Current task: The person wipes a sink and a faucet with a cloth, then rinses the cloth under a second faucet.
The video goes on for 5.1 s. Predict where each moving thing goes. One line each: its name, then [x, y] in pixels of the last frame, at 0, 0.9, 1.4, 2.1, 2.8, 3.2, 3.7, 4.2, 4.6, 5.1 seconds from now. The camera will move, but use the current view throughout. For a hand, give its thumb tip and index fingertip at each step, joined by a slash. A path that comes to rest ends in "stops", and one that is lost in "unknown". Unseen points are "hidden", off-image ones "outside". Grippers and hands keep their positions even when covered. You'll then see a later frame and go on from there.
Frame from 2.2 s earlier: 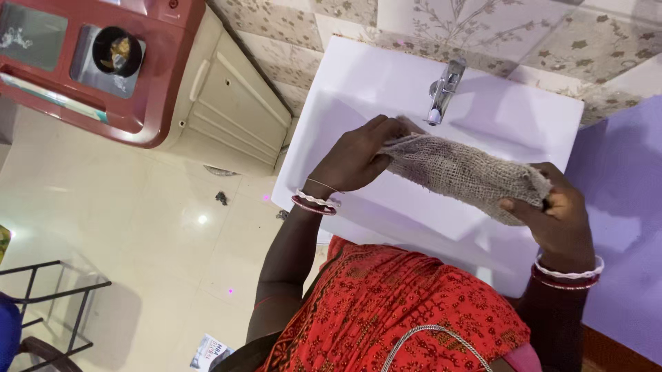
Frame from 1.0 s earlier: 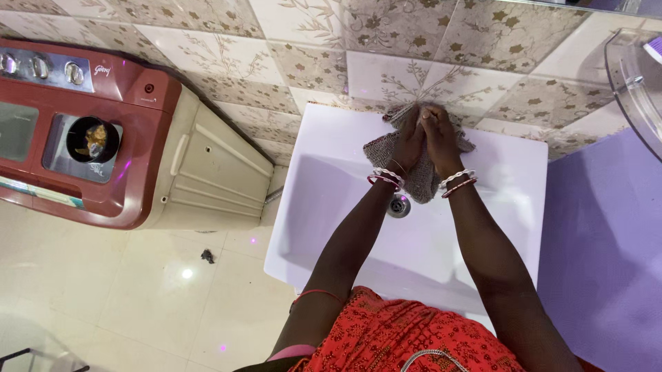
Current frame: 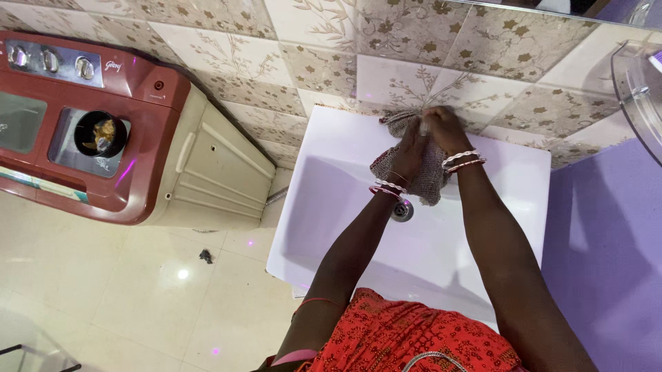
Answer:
grey-brown woven cloth: [416, 155] [416, 154] [427, 160] [414, 150] [421, 156] [420, 162] [426, 159] [419, 160] [425, 168] [421, 153]
left hand: [423, 135]/[416, 117] [444, 156]/[419, 129] [437, 124]/[443, 110] [465, 148]/[438, 121] [449, 146]/[446, 114] [454, 141]/[450, 122] [453, 132]/[444, 116] [449, 143]/[446, 117] [454, 132]/[446, 125] [431, 159]/[416, 135]
right hand: [427, 119]/[425, 118] [438, 118]/[420, 119] [448, 138]/[431, 130] [455, 125]/[431, 122] [441, 146]/[438, 137] [435, 153]/[439, 139] [432, 155]/[437, 134] [451, 140]/[438, 132] [435, 161]/[433, 151] [443, 131]/[432, 115]

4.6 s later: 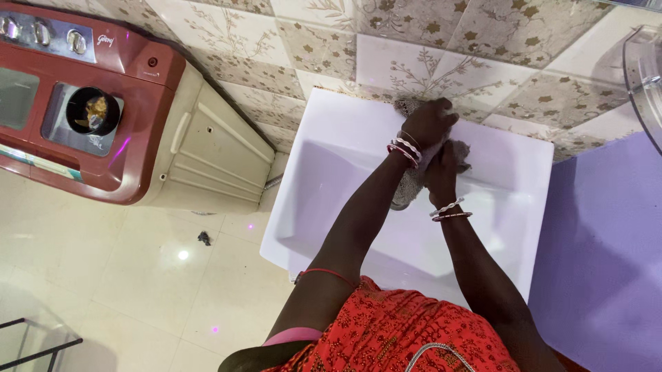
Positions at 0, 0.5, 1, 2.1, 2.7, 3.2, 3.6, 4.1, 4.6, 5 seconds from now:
grey-brown woven cloth: [424, 155] [421, 139] [419, 137] [422, 142] [434, 129] [425, 141] [413, 138] [421, 135] [418, 136] [419, 147]
left hand: [456, 118]/[448, 111] [431, 145]/[417, 120] [440, 142]/[414, 117] [426, 113]/[424, 109] [413, 122]/[408, 102] [431, 154]/[407, 132] [419, 164]/[403, 136] [429, 152]/[414, 119] [434, 110]/[431, 95] [422, 149]/[411, 130]
right hand: [435, 148]/[433, 138] [445, 117]/[434, 100] [441, 100]/[416, 111] [445, 115]/[426, 113] [462, 106]/[461, 111] [412, 124]/[415, 115] [415, 129]/[415, 116] [419, 110]/[421, 114] [429, 129]/[446, 112] [421, 126]/[419, 113]

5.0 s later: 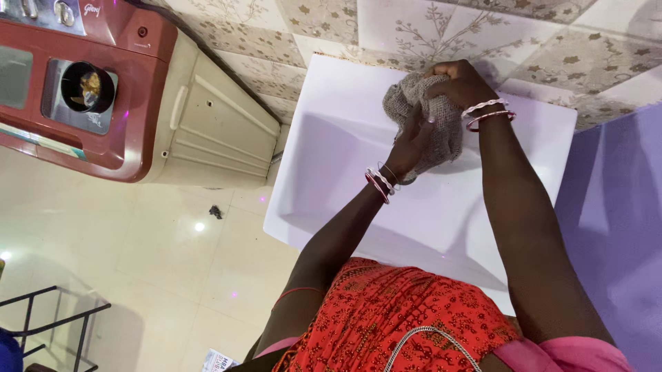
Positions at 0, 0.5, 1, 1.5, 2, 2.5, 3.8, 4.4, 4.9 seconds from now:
grey-brown woven cloth: [428, 118] [427, 114] [418, 109] [419, 109] [424, 110] [414, 114] [426, 111] [420, 102] [423, 123]
left hand: [431, 120]/[420, 100] [450, 75]/[439, 61] [426, 96]/[432, 89] [450, 107]/[431, 83] [440, 82]/[433, 68] [443, 113]/[445, 109] [447, 80]/[432, 62] [455, 72]/[440, 53] [450, 73]/[451, 66]
right hand: [431, 95]/[429, 80] [455, 80]/[449, 70] [431, 96]/[436, 66] [435, 79]/[428, 75] [442, 90]/[459, 72] [434, 104]/[434, 76] [459, 80]/[440, 74] [460, 79]/[430, 73] [437, 109]/[438, 95]

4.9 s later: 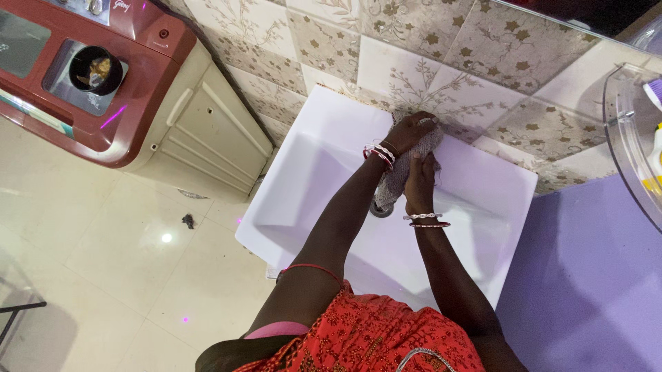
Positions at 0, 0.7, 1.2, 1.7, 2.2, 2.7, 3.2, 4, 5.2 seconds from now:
grey-brown woven cloth: [405, 163] [401, 146] [404, 164] [401, 149] [407, 154] [405, 148] [402, 150] stops
left hand: [433, 124]/[435, 119] [435, 161]/[409, 125] [425, 158]/[414, 121] [431, 163]/[410, 126] [433, 166]/[422, 119] [430, 160]/[412, 117] [420, 157]/[407, 128] [422, 161]/[411, 127] [424, 161]/[403, 123]
right hand: [418, 151]/[421, 141] [430, 107]/[416, 117] [428, 123]/[427, 112] [426, 114]/[413, 113] [432, 124]/[433, 116] [431, 118]/[420, 117] [424, 116]/[418, 115] [432, 118]/[423, 113] [424, 115]/[412, 117]

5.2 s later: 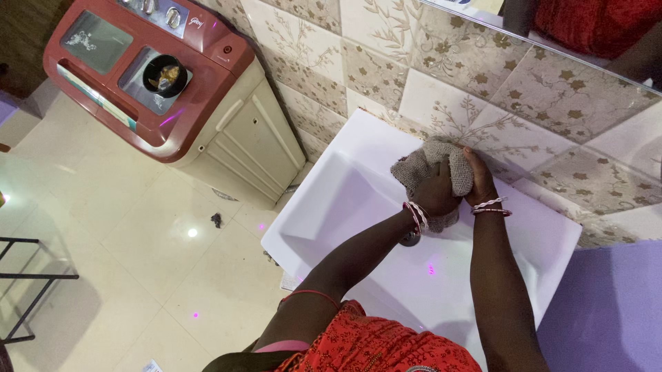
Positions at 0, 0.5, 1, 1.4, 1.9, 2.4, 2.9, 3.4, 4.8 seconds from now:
right hand: [465, 150]/[452, 150] [469, 157]/[468, 152] [459, 153]/[450, 146] [462, 150]/[456, 148] [462, 153]/[451, 147] [458, 150]/[461, 153] [458, 152]/[450, 148] [458, 146]/[469, 152] [457, 151]/[467, 149]

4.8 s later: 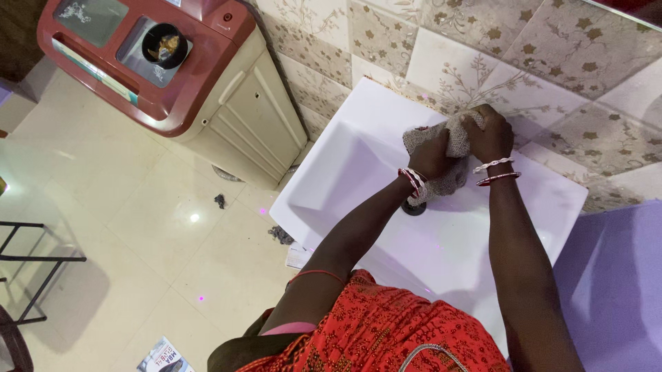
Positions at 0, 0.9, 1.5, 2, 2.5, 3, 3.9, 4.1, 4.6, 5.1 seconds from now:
grey-brown woven cloth: [443, 148] [412, 188] [368, 225] [240, 295] [175, 327] [124, 292] outside outside outside outside
left hand: [460, 157]/[447, 133] [394, 189]/[393, 158] [350, 252]/[343, 210] [221, 311]/[202, 274] [165, 334]/[170, 308] [100, 322]/[81, 300] outside outside outside outside
right hand: [464, 117]/[474, 115] [417, 190]/[420, 172] [391, 251]/[385, 220] [268, 305]/[254, 276] [189, 327]/[162, 307] [148, 284]/[141, 273] outside outside outside outside

